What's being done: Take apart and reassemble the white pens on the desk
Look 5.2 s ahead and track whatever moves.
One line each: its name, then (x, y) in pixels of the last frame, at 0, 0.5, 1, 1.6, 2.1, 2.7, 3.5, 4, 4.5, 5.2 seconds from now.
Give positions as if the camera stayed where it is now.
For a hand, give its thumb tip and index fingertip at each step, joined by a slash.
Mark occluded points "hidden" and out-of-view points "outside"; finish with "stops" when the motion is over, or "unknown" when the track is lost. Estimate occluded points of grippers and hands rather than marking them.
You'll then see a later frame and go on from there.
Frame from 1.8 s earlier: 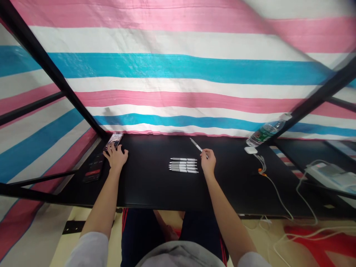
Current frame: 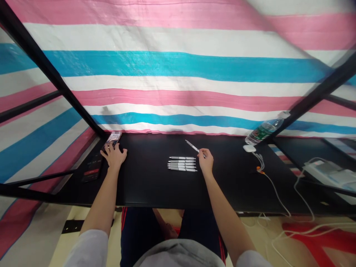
white pen: (194, 147) (193, 147) (193, 147) (194, 147) (188, 148) (183, 151) (181, 153) stops
left hand: (124, 149)/(119, 144) (124, 149)/(119, 144) (124, 149)/(120, 144) (124, 149)/(120, 144) (151, 144)/(155, 141) (175, 153)/(177, 150) (174, 149)/(172, 157) (174, 150)/(172, 160) (176, 151)/(175, 158) (180, 157)/(180, 152)
right hand: (200, 150)/(200, 151) (200, 151)/(199, 151) (200, 151)/(199, 151) (200, 151)/(199, 151) (196, 149)/(195, 148) (192, 152)/(190, 152) (188, 154)/(186, 152) (188, 156)/(186, 155) stops

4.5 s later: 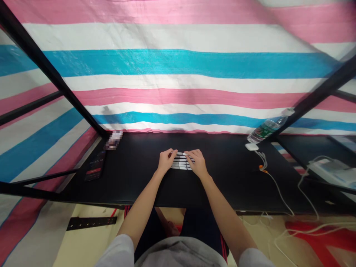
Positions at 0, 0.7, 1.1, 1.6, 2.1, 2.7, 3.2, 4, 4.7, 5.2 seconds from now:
white pen: (182, 154) (183, 153) (183, 154) (183, 153) (188, 152) (184, 154) (183, 154) (202, 149) (199, 149) (198, 148)
left hand: (177, 150)/(176, 157) (181, 156)/(181, 151) (181, 155)/(181, 155) (180, 153)/(180, 152) (163, 144)/(164, 148) (180, 152)/(180, 154) (181, 154)/(181, 154) (171, 146)/(170, 149) stops
right hand: (187, 155)/(183, 153) (189, 155)/(185, 153) (187, 156)/(183, 152) (188, 156)/(182, 151) (191, 154)/(187, 151) (187, 155)/(183, 153) (186, 156)/(182, 153) (203, 146)/(200, 143) (198, 149)/(199, 146) (197, 149)/(195, 146)

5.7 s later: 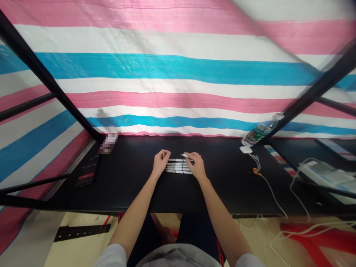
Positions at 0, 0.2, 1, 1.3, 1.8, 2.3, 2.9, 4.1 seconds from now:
left hand: (171, 152)/(170, 155) (176, 157)/(176, 158) (177, 157)/(177, 156) (176, 156)/(176, 157) (171, 152)/(171, 155) (174, 154)/(175, 154) (176, 158)/(178, 158) (170, 151)/(166, 154)

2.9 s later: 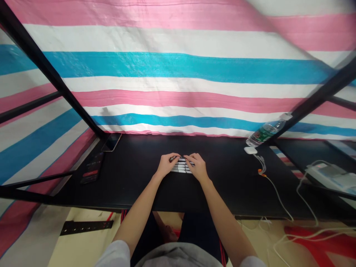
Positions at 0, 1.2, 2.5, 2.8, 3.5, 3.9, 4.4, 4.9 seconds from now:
white pen: (183, 158) (193, 152) (184, 152) stops
left hand: (179, 157)/(181, 157) (173, 150)/(169, 153) (178, 155)/(176, 153) (177, 154)/(175, 153) (180, 157)/(178, 155) (179, 155)/(177, 154) (177, 154)/(176, 153) (176, 152)/(175, 154)
right hand: (186, 158)/(182, 156) (194, 154)/(191, 152) (192, 155)/(188, 152) (190, 156)/(186, 154) (187, 158)/(184, 157) (186, 159)/(183, 153) (188, 158)/(186, 152) (193, 153)/(193, 154)

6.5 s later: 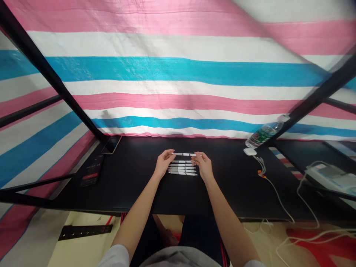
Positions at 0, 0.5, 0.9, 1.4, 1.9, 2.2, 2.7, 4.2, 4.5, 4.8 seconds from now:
left hand: (176, 154)/(174, 152) (173, 153)/(174, 154) (174, 153)/(173, 156) (175, 154)/(175, 156) (175, 154)/(175, 156) (175, 154)/(174, 160) (177, 155)/(176, 158) (175, 156)/(176, 153) (173, 157)/(176, 155) (173, 158)/(176, 158)
right hand: (196, 153)/(195, 154) (196, 153)/(195, 154) (196, 153)/(195, 154) (196, 153)/(195, 154) (196, 153)/(195, 154) (196, 153)/(195, 154) (198, 153)/(195, 152) (199, 152)/(195, 152) (193, 157)/(192, 154) (192, 159)/(188, 158)

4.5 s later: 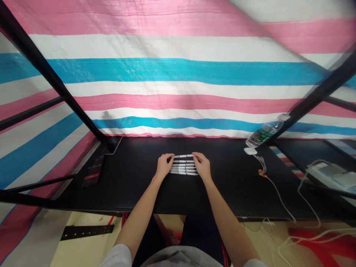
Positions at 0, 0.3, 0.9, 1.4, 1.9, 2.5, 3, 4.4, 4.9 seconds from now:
bunch of white pens: (183, 166) (183, 166) (183, 166) (183, 166) (183, 166) (183, 166) (180, 166) (179, 155) (180, 155)
white pen: (184, 174) (184, 174) (184, 174) (184, 174) (184, 174) (184, 174) (180, 173) (180, 161) (180, 161)
left hand: (173, 157)/(176, 155) (173, 158)/(176, 158) (129, 150)/(127, 145) (116, 151)/(109, 147) (116, 151)/(111, 147) stops
right hand: (194, 156)/(192, 154) (193, 159)/(189, 157) (193, 159)/(188, 158) (194, 159)/(189, 159) (194, 159)/(190, 159) (189, 160)/(188, 156) (181, 176)/(181, 158) (181, 161)/(181, 148) (182, 162)/(180, 157)

